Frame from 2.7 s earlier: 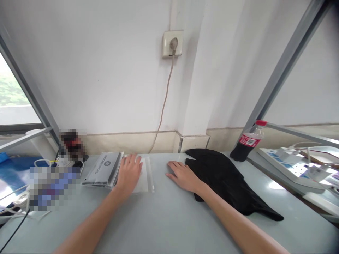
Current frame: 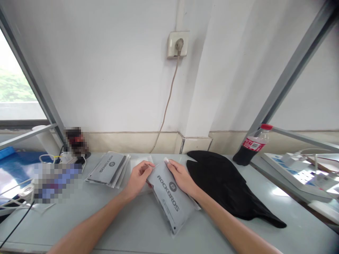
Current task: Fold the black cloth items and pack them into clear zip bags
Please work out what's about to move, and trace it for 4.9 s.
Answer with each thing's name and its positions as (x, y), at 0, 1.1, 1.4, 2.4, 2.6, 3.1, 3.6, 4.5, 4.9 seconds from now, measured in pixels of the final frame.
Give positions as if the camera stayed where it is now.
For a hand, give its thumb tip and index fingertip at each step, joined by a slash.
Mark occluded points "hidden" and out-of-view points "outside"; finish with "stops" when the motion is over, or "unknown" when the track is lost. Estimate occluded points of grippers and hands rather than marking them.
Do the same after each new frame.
black balaclava: hidden hidden hidden (172, 172) (174, 176) (175, 155) (169, 172) (167, 170) (173, 184)
clear Rockbros zip bag: (171, 193) (151, 175) (152, 176) (162, 167) (163, 173) (146, 167) (142, 174) (134, 173) (134, 173)
left hand: (153, 166)/(154, 168) (137, 152)/(137, 158) (139, 154)/(138, 158) (147, 159)/(146, 157) (154, 166)/(152, 165) (137, 156)/(135, 155) (134, 167)/(137, 167) (154, 176)/(151, 180) (157, 180)/(160, 174)
right hand: (166, 162)/(168, 170) (168, 166)/(172, 170) (171, 165)/(172, 167) (167, 165)/(163, 164) (165, 167)/(162, 169) (180, 154)/(180, 155) (176, 161)/(178, 154) (178, 153)/(175, 160) (172, 162)/(170, 159)

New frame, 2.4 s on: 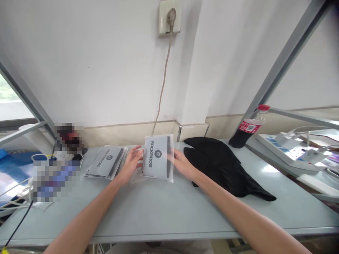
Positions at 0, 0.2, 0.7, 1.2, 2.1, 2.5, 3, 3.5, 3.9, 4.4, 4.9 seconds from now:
black balaclava: (168, 161) (170, 165) (172, 144) (166, 161) (164, 160) (171, 172) (161, 175) (161, 166) (163, 171) (165, 152) (175, 166)
clear Rockbros zip bag: (158, 157) (159, 163) (143, 159) (139, 166) (124, 177) stops
left hand: (143, 150)/(142, 148) (150, 157)/(149, 156) (134, 148)/(131, 148) (131, 160)/(134, 159) (152, 167)/(149, 170) (154, 170)/(157, 164) (148, 158)/(148, 161) (143, 155)/(144, 155) (144, 158)/(146, 157) (153, 164)/(156, 169) (148, 163)/(154, 157)
right hand: (163, 155)/(159, 154) (161, 157)/(159, 159) (176, 143)/(176, 144) (172, 150)/(174, 143) (175, 142)/(171, 149) (168, 151)/(167, 148) (160, 168)/(154, 164) (171, 145)/(172, 153) (172, 151)/(175, 171) (168, 159)/(166, 153) (178, 155)/(177, 149)

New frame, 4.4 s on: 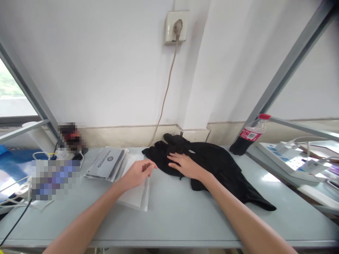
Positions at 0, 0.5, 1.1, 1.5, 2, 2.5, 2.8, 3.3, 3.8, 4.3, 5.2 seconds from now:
black balaclava: (167, 155) (176, 170) (179, 184) (176, 184) (172, 190) (170, 192) (171, 191) (170, 176) (169, 175) (165, 173) (212, 173)
left hand: (155, 167)/(158, 172) (149, 166)/(156, 159) (161, 184)/(163, 186) (157, 182)/(165, 183) (159, 181)/(165, 179) (151, 165)/(155, 161) (153, 168)/(155, 170) (156, 176)/(158, 174) (156, 176)/(157, 174) (150, 167)/(152, 166) (145, 162)/(145, 161)
right hand: (170, 162)/(167, 156) (179, 159)/(179, 153) (166, 164)/(162, 160) (174, 157)/(174, 159) (177, 155)/(178, 151) (187, 146)/(186, 143) (176, 156)/(180, 159) (179, 156)/(180, 157) (179, 155)/(172, 153) (172, 161)/(170, 144) unknown

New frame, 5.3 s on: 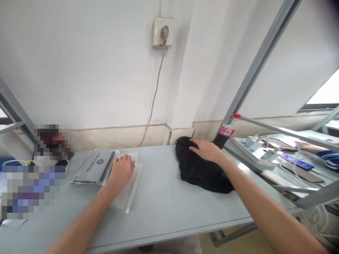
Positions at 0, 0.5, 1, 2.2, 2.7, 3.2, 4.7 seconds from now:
clear Rockbros zip bag: (123, 184) (129, 172) (144, 169) (132, 166) stops
clear Rockbros zip bag: (94, 167) (94, 167) (94, 167) (94, 167) (97, 162) (150, 170) (147, 183)
left hand: (134, 162)/(132, 164) (132, 164)/(131, 158) (138, 167)/(138, 156) (123, 164)/(123, 157) (105, 158)/(107, 154) (145, 165)/(150, 156) (135, 154)/(136, 157)
right hand: (191, 147)/(191, 143) (146, 164)/(145, 166) (148, 163)/(148, 155) (149, 163)/(148, 164) (148, 164)/(146, 166) (152, 154)/(148, 157) (150, 163)/(150, 161)

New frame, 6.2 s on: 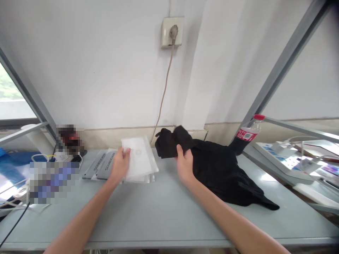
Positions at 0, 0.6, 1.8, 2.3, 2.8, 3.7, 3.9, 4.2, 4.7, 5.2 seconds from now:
black balaclava: (172, 143) (161, 164) (171, 178) (180, 189) (179, 188) (168, 179) (167, 181) (169, 183) (167, 172) (176, 183)
clear Rockbros zip bag: (139, 157) (137, 166) (132, 163) stops
left hand: (130, 149)/(130, 151) (144, 167)/(146, 161) (147, 171)/(154, 159) (153, 171)/(157, 166) (156, 175)/(155, 179) (141, 154)/(138, 145) (139, 157)/(138, 152) (156, 176)/(149, 175) (145, 154)/(142, 159) (149, 167)/(143, 158)
right hand: (176, 147)/(172, 141) (160, 160)/(161, 156) (166, 163)/(167, 163) (181, 155)/(180, 153) (175, 153)/(176, 151) (179, 154)/(180, 153) (181, 160)/(181, 159) (178, 163)/(180, 160) (186, 158)/(189, 159) (176, 162)/(183, 167)

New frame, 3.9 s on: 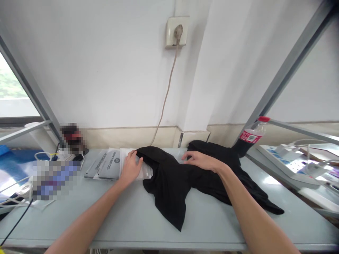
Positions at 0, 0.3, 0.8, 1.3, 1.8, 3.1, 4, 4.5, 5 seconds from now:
black balaclava: (168, 181) (170, 184) (169, 172) (178, 184) (181, 177) (183, 175) (181, 177) (214, 165) (220, 174)
left hand: (141, 157)/(139, 152) (158, 176)/(150, 175) (147, 154)/(144, 159) (150, 166)/(144, 158) (150, 165)/(148, 157) (159, 174)/(156, 172) (158, 175)/(157, 165) (155, 171)/(154, 162) (150, 165)/(150, 159)
right hand: (183, 161)/(183, 160) (180, 164)/(182, 160) (189, 159)/(192, 159) (178, 162)/(185, 168) (183, 147)/(186, 144) (189, 162)/(184, 143) (182, 170)/(176, 155) (218, 157)/(216, 137) (221, 159)/(224, 153)

